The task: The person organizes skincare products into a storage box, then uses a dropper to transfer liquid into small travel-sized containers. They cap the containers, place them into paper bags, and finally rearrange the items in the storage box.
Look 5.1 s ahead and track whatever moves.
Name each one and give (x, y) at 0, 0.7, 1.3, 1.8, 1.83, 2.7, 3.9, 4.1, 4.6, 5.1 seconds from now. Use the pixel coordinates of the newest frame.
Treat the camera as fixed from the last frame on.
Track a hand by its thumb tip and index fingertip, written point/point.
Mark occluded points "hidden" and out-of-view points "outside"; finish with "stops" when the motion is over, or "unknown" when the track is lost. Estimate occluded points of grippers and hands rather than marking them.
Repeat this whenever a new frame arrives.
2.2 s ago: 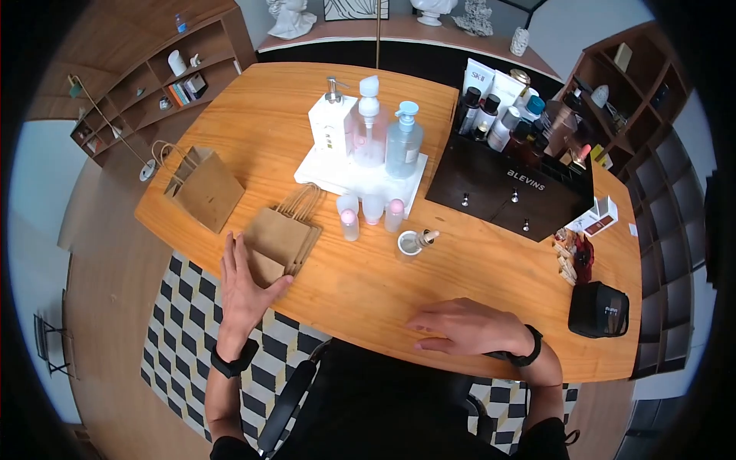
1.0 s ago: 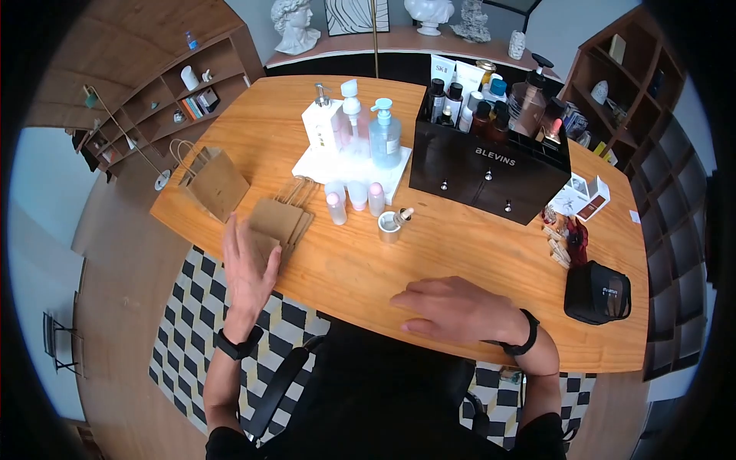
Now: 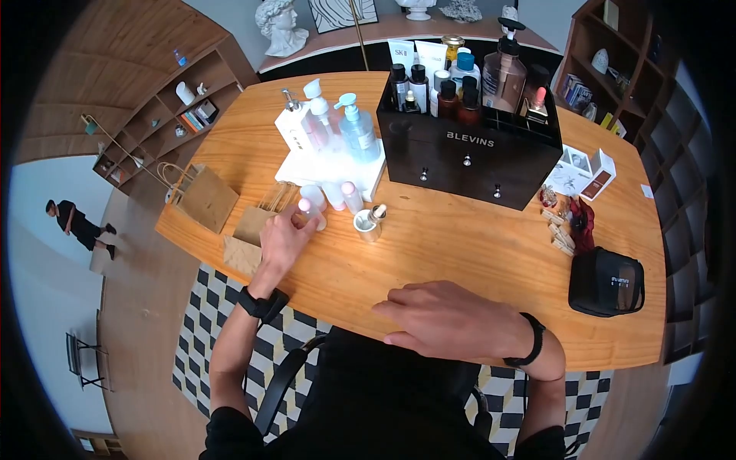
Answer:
small frosted travel bottle: (315, 219) (298, 222) (332, 274) (331, 262) (331, 263) (330, 265) (331, 258) (323, 253) (318, 250) (322, 246)
round pink bottle cap: (305, 205) (277, 206) (344, 263) (344, 260) (344, 260) (344, 254) (345, 247) (385, 249) stops
left hand: (316, 220)/(303, 215) (292, 221)/(294, 209) (342, 281)/(327, 270) (342, 268)/(329, 250) (343, 268)/(330, 251) (339, 272)/(328, 256) (339, 270)/(329, 253) (331, 262)/(320, 247) (327, 260)/(317, 242) (327, 258)/(319, 238)
right hand: (390, 336)/(399, 318) (384, 337)/(394, 321) (349, 258)/(362, 248) (340, 241)/(345, 233) (339, 243)/(346, 234) (347, 263)/(345, 246) (345, 257)/(340, 242) (386, 257)/(384, 248) (386, 213)/(391, 207) (375, 211)/(375, 204)

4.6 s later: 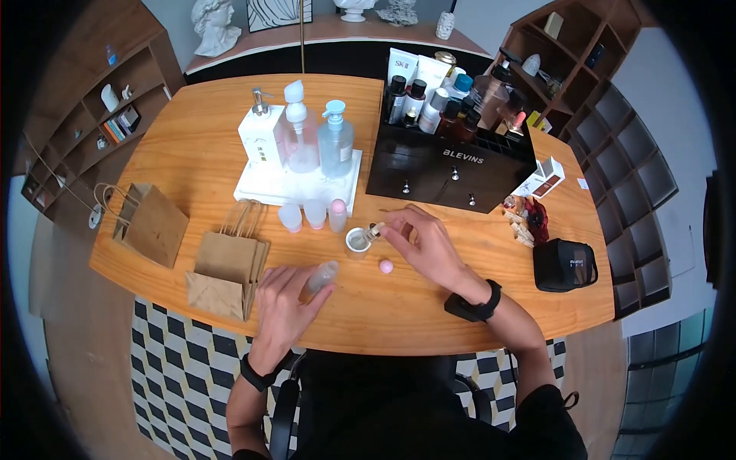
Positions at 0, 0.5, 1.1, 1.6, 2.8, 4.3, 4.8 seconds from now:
small frosted travel bottle: (320, 278) (322, 274) (330, 258) (333, 255) (342, 257) (337, 251) (330, 255)
dropper with gold collar: (373, 232) (374, 228) (375, 227) (376, 229) (362, 241) (386, 219) (371, 229)
left hand: (330, 287)/(316, 270) (328, 285)/(317, 265) (334, 271)/(322, 252) (336, 269)/(325, 250) (344, 267)/(334, 248) (338, 266)/(326, 251) (331, 272)/(319, 252)
right hand: (388, 231)/(390, 224) (378, 230)/(376, 223) (382, 224)/(376, 218) (384, 229)/(379, 223) (371, 236)/(365, 231) (396, 214)/(390, 203) (379, 227)/(377, 222)

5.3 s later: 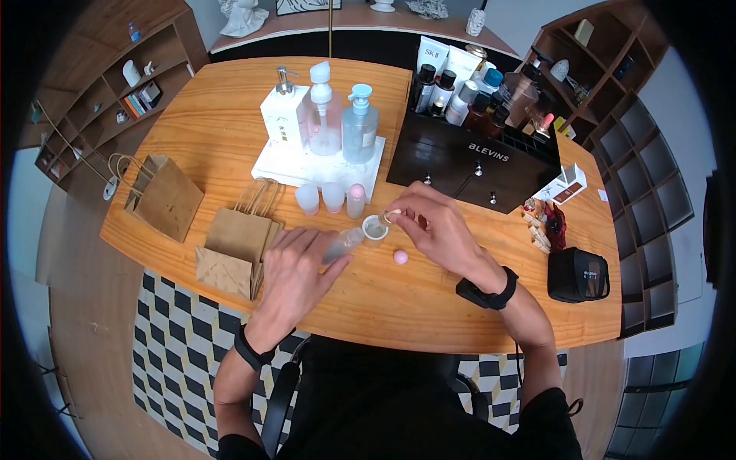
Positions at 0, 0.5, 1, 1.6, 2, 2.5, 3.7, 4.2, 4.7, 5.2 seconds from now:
small frosted travel bottle: (343, 244) (340, 246) (346, 254) (352, 269) (355, 284) (353, 285) (359, 301) (352, 314) (354, 309) (386, 250)
round pink bottle cap: (400, 256) (400, 256) (401, 256) (400, 263) (377, 278) (375, 276) (379, 296) (373, 306) (381, 302) (430, 250)
brown paper bag with handles: (233, 250) (233, 250) (233, 250) (233, 250) (233, 250) (233, 250) (233, 250) (233, 250) (235, 249) (263, 294)
left hand: (343, 259)/(332, 238) (343, 259)/(332, 238) (350, 268)/(339, 247) (355, 282)/(347, 261) (362, 294)/(354, 272) (359, 295)/(351, 275) (359, 313)/(352, 293) (355, 326)/(344, 301) (250, 289)/(192, 250) (256, 368)/(223, 278)
right hand: (398, 215)/(393, 211) (393, 221)/(387, 213) (408, 251)/(404, 245) (406, 270)/(405, 263) (384, 287)/(374, 274) (377, 288)/(372, 262) (385, 313)/(375, 294) (376, 318)/(366, 302) (384, 314)/(379, 297) (419, 263)/(419, 241)

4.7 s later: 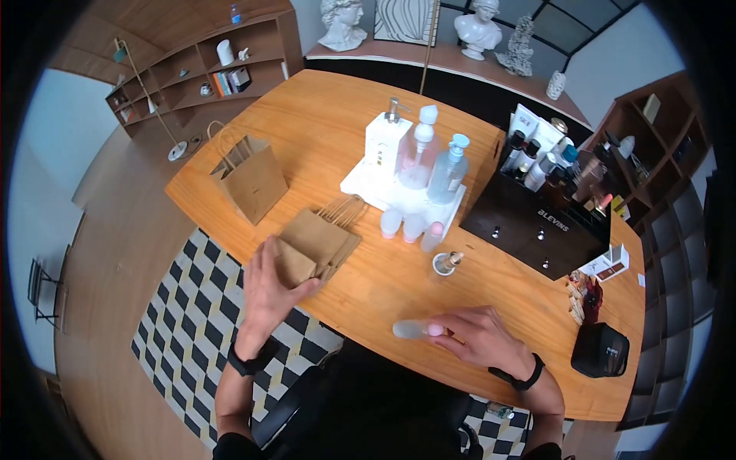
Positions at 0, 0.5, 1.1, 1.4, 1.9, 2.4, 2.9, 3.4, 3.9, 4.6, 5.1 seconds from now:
small frosted travel bottle: (411, 329) (458, 283) (488, 293) (473, 316) (469, 319) hidden hidden hidden hidden hidden hidden
round pink bottle cap: (435, 329) (493, 292) (519, 301) (505, 316) (490, 324) hidden hidden hidden hidden hidden hidden
brown paper bag with handles: (308, 247) (332, 294) (386, 317) (397, 314) (412, 313) (443, 339) (442, 349) (404, 290) (423, 292) (404, 314) (320, 156)
left hand: (314, 286)/(269, 234) (304, 356)/(300, 268) (336, 366)/(358, 287) (347, 362)/(366, 282) (363, 351)/(383, 277) (396, 362)/(401, 289) (406, 334)/(419, 298) (334, 268)/(377, 260) (358, 289)/(354, 266) (367, 313)/(361, 306) (286, 164)/(284, 174)
right hand: (434, 340)/(435, 324) (481, 301)/(487, 281) (507, 311)/(511, 293) (498, 327)/(497, 310) (481, 335)/(486, 318) (475, 357)/(464, 343) (435, 376)/(431, 360) (501, 303)/(496, 285) (446, 318)/(459, 315) (421, 326)/(439, 320) (431, 327)/(430, 309)

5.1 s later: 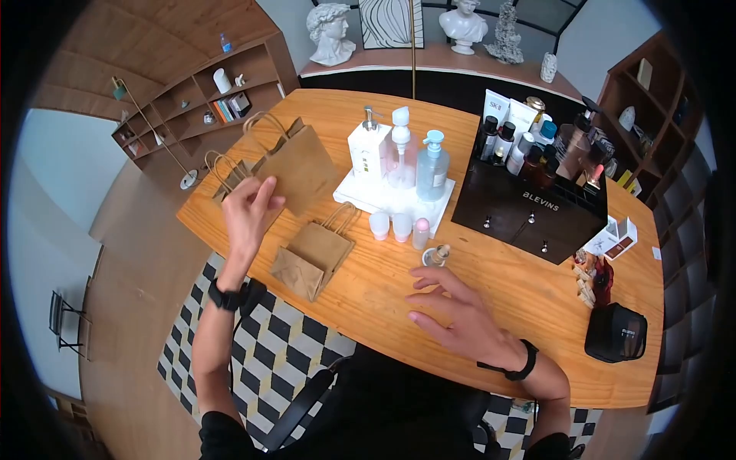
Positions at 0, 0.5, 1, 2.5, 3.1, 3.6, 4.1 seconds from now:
brown paper bag with handles: (297, 170) (306, 157) stops
brown paper bag with handles: (312, 259) (312, 259) (312, 259) (361, 306) (383, 330) (416, 348) (423, 357)
left hand: (271, 182)/(272, 190) (290, 158)/(288, 163) (307, 227)/(294, 206) (313, 322)/(335, 265) (331, 295)/(368, 272) (367, 339)/(392, 295) (389, 357)/(388, 296)
right hand: (412, 318)/(410, 301) (410, 332)/(408, 321) (411, 328)/(412, 320) (435, 304)/(435, 298) (440, 369)/(406, 363) (432, 373)/(419, 362) (435, 372)/(426, 362)

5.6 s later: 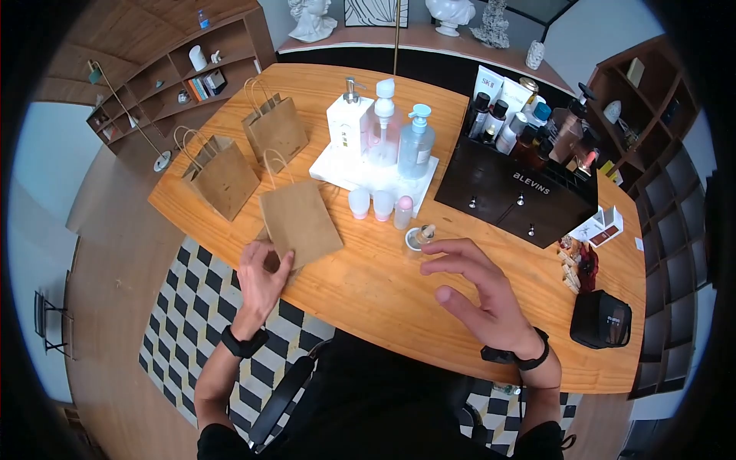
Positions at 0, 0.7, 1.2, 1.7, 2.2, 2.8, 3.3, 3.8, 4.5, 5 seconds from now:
small frosted travel bottle: (403, 216) (403, 216) (415, 205) (380, 292) (385, 305) (383, 297) (381, 293) (381, 291) (382, 284) (379, 277)
round pink bottle cap: (405, 204) (405, 204) (428, 183) (394, 286) (400, 300) (394, 289) (396, 283) (396, 280) (424, 269) (441, 262)
left hand: (291, 257)/(276, 258) (310, 281)/(297, 279) (348, 291)/(345, 279) (386, 304)/(377, 283) (388, 313)/(386, 295) (383, 307)/(382, 289) (384, 304)/(383, 283) (384, 301)/(384, 281) (382, 294)/(377, 276) (382, 290)/(377, 270)
right hand: (434, 296)/(425, 271) (416, 210)/(418, 191) (422, 189)/(431, 186) (382, 288)/(399, 273) (393, 299)/(399, 287) (391, 291)/(400, 280) (391, 290)/(399, 275) (394, 288)/(395, 269) (421, 281)/(423, 269) (437, 242)/(443, 228)

